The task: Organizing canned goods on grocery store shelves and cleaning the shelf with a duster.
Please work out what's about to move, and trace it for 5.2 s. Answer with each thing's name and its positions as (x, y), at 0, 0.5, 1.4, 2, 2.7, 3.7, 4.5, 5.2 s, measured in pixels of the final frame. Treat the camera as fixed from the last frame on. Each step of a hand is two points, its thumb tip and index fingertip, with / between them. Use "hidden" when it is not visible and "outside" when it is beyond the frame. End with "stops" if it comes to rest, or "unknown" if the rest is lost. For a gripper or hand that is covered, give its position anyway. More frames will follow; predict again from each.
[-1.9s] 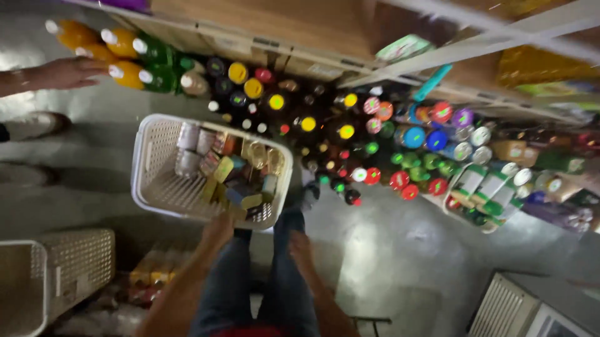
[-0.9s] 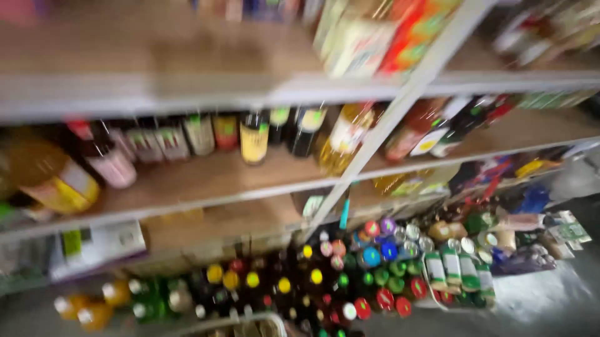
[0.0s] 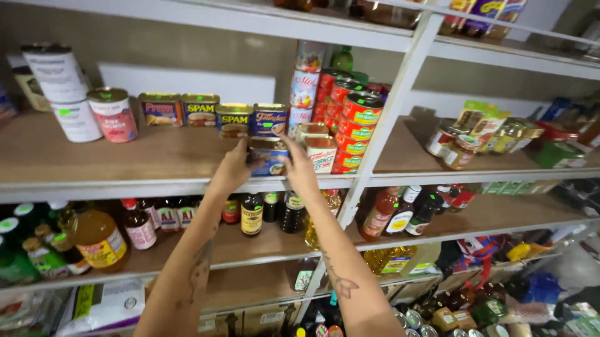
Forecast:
light blue Founders Light luncheon meat can: (267, 157) (269, 161) (259, 159) (260, 161) (266, 161) (276, 162) (244, 156) (221, 152)
left hand: (262, 161)/(251, 140) (259, 162)/(254, 146) (246, 137)/(252, 141) (252, 147)/(246, 132) (265, 170)/(243, 139) (269, 174)/(255, 144) (237, 146)/(227, 132) (242, 146)/(225, 133)
right hand: (278, 156)/(280, 135) (288, 155)/(278, 143) (254, 164)/(264, 144) (274, 162)/(265, 152) (283, 162)/(279, 144) (296, 160)/(288, 145) (255, 172)/(251, 134) (247, 178)/(249, 159)

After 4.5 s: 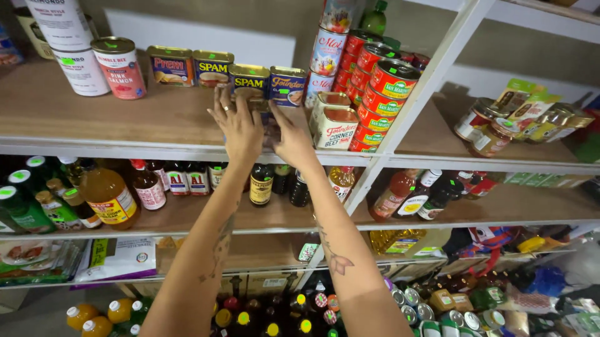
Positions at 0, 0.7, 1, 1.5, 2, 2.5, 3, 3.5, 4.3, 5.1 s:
light blue Founders Light luncheon meat can: (262, 120) (238, 114) (231, 112) (218, 127) stops
white Founders corned beef can: (337, 128) (337, 128) (337, 128) (346, 127) (346, 128) (345, 127) (347, 128) (345, 137) hidden hidden
left hand: (256, 109)/(247, 93) (262, 109)/(245, 93) (260, 112)/(237, 92) (345, 147)/(318, 93) (343, 149)/(316, 105) (343, 146)/(318, 105) (339, 148)/(317, 103) (328, 136)/(331, 110) outside outside
right hand: (274, 139)/(272, 97) (265, 145)/(268, 124) (270, 140)/(269, 124) (356, 142)/(364, 128) (352, 139)/(361, 121) (354, 138)/(359, 123) (354, 138)/(366, 125) (359, 146)/(366, 138) outside outside

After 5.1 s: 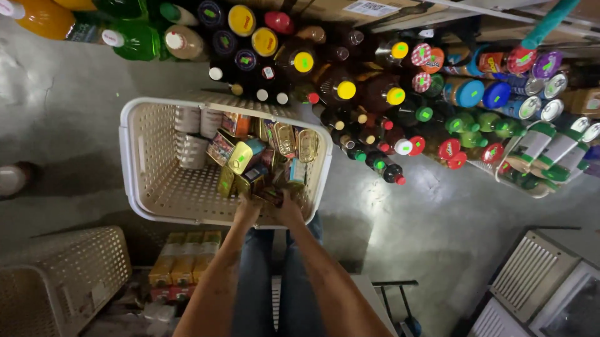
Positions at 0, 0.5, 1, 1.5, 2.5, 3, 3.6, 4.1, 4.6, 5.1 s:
dark blue Founders Classic luncheon meat can: (268, 196) (255, 191) hidden hidden hidden hidden hidden hidden hidden hidden

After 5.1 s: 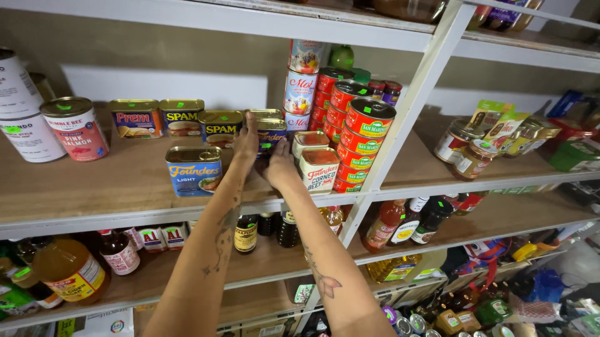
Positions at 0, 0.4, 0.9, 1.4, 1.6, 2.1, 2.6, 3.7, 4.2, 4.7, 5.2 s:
left hand: (250, 113)/(246, 117) (244, 110)/(251, 123) (244, 116)/(251, 134) (253, 125)/(248, 140) (254, 125)/(249, 140) (256, 128)/(247, 139) (261, 148)/(245, 139) (261, 140)/(243, 117) (263, 141)/(261, 118) (263, 135)/(260, 114) (286, 135)/(285, 132)
right hand: (258, 163)/(287, 138) (259, 163)/(287, 137) (260, 163)/(288, 138) (261, 167)/(289, 139) (261, 165)/(290, 141) (267, 166)/(286, 140) (266, 166)/(277, 140) (271, 166)/(276, 141) (267, 168)/(270, 148) (269, 159)/(269, 142) (311, 171)/(308, 157)

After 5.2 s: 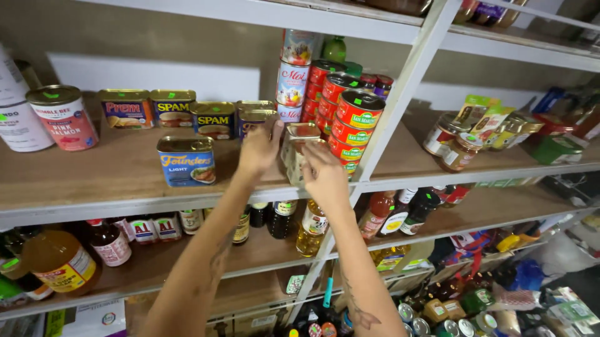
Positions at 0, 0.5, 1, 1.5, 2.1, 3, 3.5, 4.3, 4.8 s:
dark blue Founders Classic luncheon meat can: hidden hidden hidden hidden outside outside outside outside (247, 173)
white Founders corned beef can: (310, 161) (309, 161) (313, 172) hidden hidden hidden hidden (309, 183) (309, 183)
left hand: (281, 127)/(280, 125) (284, 131)/(288, 145) (294, 153)/(285, 145) outside outside outside outside outside/(256, 323) (246, 175)/(225, 153)
right hand: (306, 162)/(304, 149) (309, 172)/(303, 153) (315, 195)/(310, 168) outside outside outside outside outside/(324, 319) (256, 175)/(280, 147)

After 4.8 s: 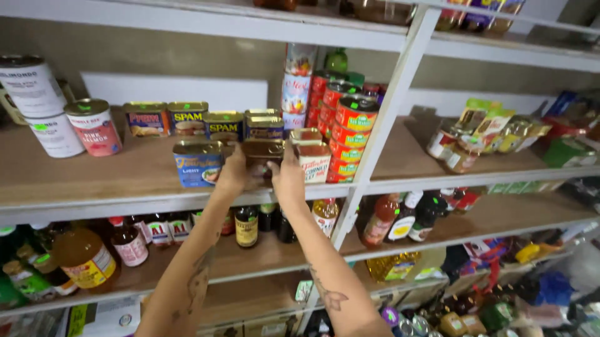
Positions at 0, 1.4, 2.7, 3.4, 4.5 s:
dark blue Founders Classic luncheon meat can: (262, 161) (270, 150) stops
right hand: (270, 162)/(290, 138) (271, 170)/(286, 148) (271, 171)/(280, 150) stops

